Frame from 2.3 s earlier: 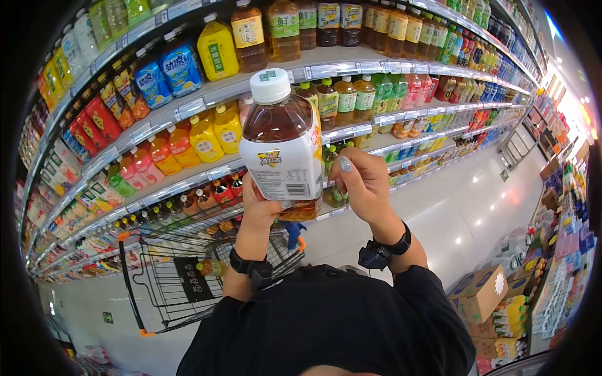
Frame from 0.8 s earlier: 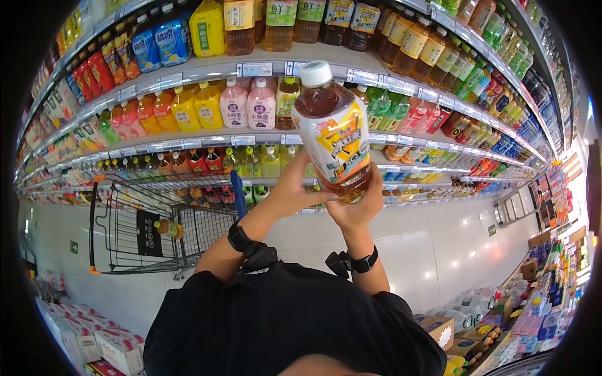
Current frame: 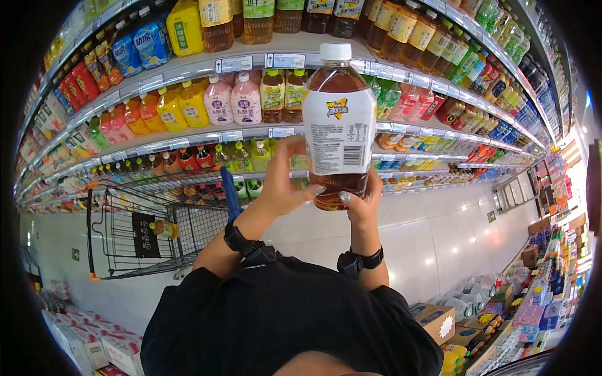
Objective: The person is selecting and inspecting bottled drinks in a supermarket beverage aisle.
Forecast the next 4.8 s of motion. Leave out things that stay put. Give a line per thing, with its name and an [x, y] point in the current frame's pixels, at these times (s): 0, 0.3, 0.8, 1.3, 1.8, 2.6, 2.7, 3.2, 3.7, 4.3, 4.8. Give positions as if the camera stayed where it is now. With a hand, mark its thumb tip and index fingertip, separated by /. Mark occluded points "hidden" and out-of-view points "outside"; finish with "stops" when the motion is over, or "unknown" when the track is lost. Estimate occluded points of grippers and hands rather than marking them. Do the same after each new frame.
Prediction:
iced black tea bottle with white cap: [339, 132] [332, 137] [341, 147] [346, 153] [377, 157] [414, 134] [407, 123] [356, 41] [341, 19] [333, 10] [330, 10]
left hand: [323, 188]/[304, 139] [322, 190]/[306, 134] [246, 367]/[64, 176] outside/[152, 364] [398, 284]/[248, 81] [387, 154]/[387, 131] [384, 150]/[385, 124] [352, 67]/[341, 42] [328, 38]/[319, 13] [325, 37]/[313, 10] [329, 39]/[312, 11]
right hand: [340, 194]/[348, 153] [341, 194]/[340, 159] [352, 201]/[344, 169] [357, 208]/[350, 176] [397, 204]/[377, 175] [414, 170]/[399, 149] [413, 160]/[392, 138] [361, 72]/[364, 57] [333, 46]/[340, 28] [333, 36]/[339, 21] [331, 37]/[341, 22]

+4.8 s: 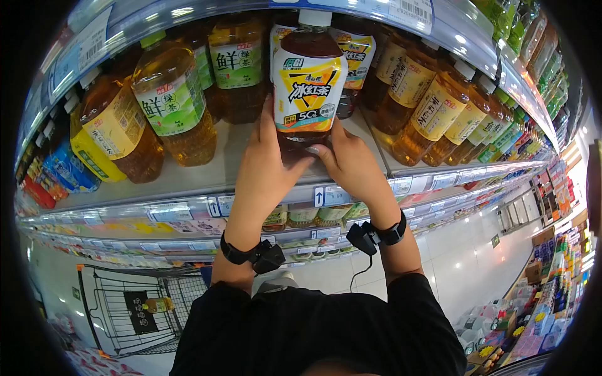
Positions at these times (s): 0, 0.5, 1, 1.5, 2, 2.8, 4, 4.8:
iced black tea bottle with white cap: [352, 66] [352, 66] [352, 66] [352, 66] [350, 63] [350, 69] [359, 86] [361, 85]
right hand: [312, 149]/[331, 107] [313, 149]/[330, 106] [314, 151]/[327, 108] [315, 151]/[324, 111] [353, 83]/[371, 62] [331, 78]/[344, 57] [372, 59]/[388, 41] [368, 4]/outside

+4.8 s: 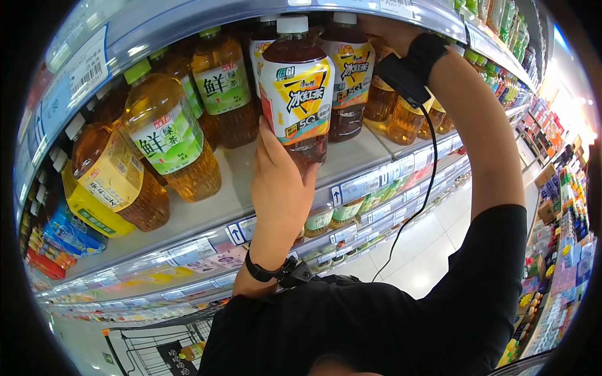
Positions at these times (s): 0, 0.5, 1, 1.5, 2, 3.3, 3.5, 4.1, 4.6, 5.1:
iced black tea bottle with white cap: [347, 78] [347, 78] [347, 78] [347, 78] [347, 78] [356, 87] [359, 88] stops
right hand: [336, 4]/outside [336, 2]/outside [340, 3]/outside [347, 5]/outside [356, 9]/outside [348, 16]/[349, 2] [353, 18]/[352, 2] [362, 21]/[356, 8] [361, 24]/[353, 8] [362, 24]/[361, 8]

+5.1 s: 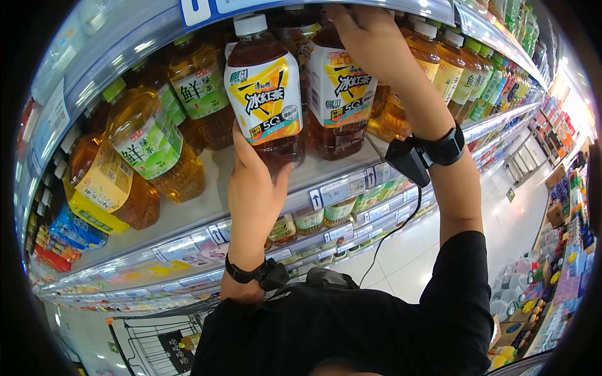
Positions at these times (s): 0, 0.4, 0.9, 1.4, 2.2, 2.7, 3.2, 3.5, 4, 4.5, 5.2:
left hand: [287, 166]/[238, 122] [289, 167]/[236, 123] [274, 193]/[223, 166] [327, 355]/[322, 352] outside outside outside/[168, 371] [183, 360]/[185, 360] [188, 354]/[184, 353] [185, 358]/[183, 356] [185, 357]/[188, 355]
right hand: [331, 14]/outside [331, 14]/outside [349, 57]/[376, 21] [337, 322]/[334, 316] [295, 364]/[299, 363] outside [176, 353]/[179, 350] [173, 349]/[172, 339] [174, 347]/[174, 339] [177, 348]/[176, 339] [181, 356]/[181, 346]

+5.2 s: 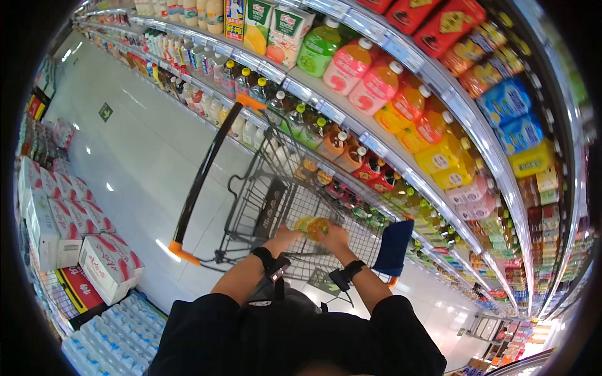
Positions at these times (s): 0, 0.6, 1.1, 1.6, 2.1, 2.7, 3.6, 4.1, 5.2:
green tea bottle with green cap: [312, 227] [360, 309] [387, 339] [413, 353] [410, 350] [408, 354] [409, 361] [424, 361] [419, 337]
left hand: [303, 230]/[286, 224] [356, 296]/[362, 305] [383, 333]/[379, 342] [416, 344]/[407, 347] [408, 338]/[406, 344] [406, 343]/[404, 347] outside/[423, 359] [417, 367]/[424, 351] [415, 375]/[428, 364]
right hand: [318, 230]/[325, 220] [387, 354]/[390, 350] [424, 373]/[429, 366] outside outside outside outside outside unknown

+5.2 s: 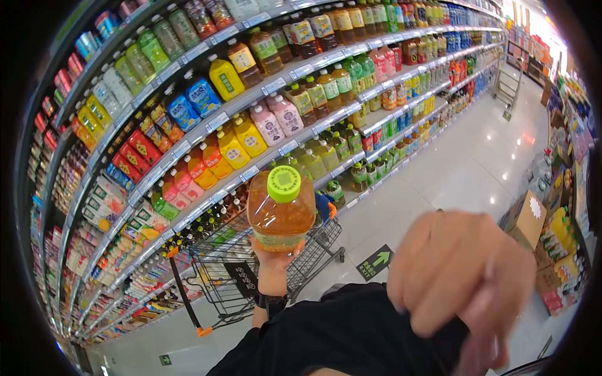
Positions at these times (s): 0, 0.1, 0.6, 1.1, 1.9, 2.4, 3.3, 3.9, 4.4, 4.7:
green tea bottle with green cap: [280, 211] [278, 208] [321, 191] [316, 210] [304, 179] [353, 157] [260, 170] [232, 159] [259, 120] [292, 93]
left hand: [249, 230]/[284, 210] [247, 231]/[279, 209] [271, 226]/[279, 198] [280, 248]/[294, 217] [299, 237]/[299, 190] [322, 226]/[307, 191] [242, 206]/[247, 174] [214, 180]/[229, 167] [247, 152]/[255, 141] [275, 124]/[283, 118]
right hand: outside/[492, 353] [412, 315]/[404, 187] [319, 225]/[312, 187] [328, 237]/[308, 193] [330, 203]/[316, 163] [377, 192]/[324, 164] [289, 175]/[263, 185] [241, 166]/[238, 170] [262, 135]/[261, 128] [292, 109]/[292, 99]

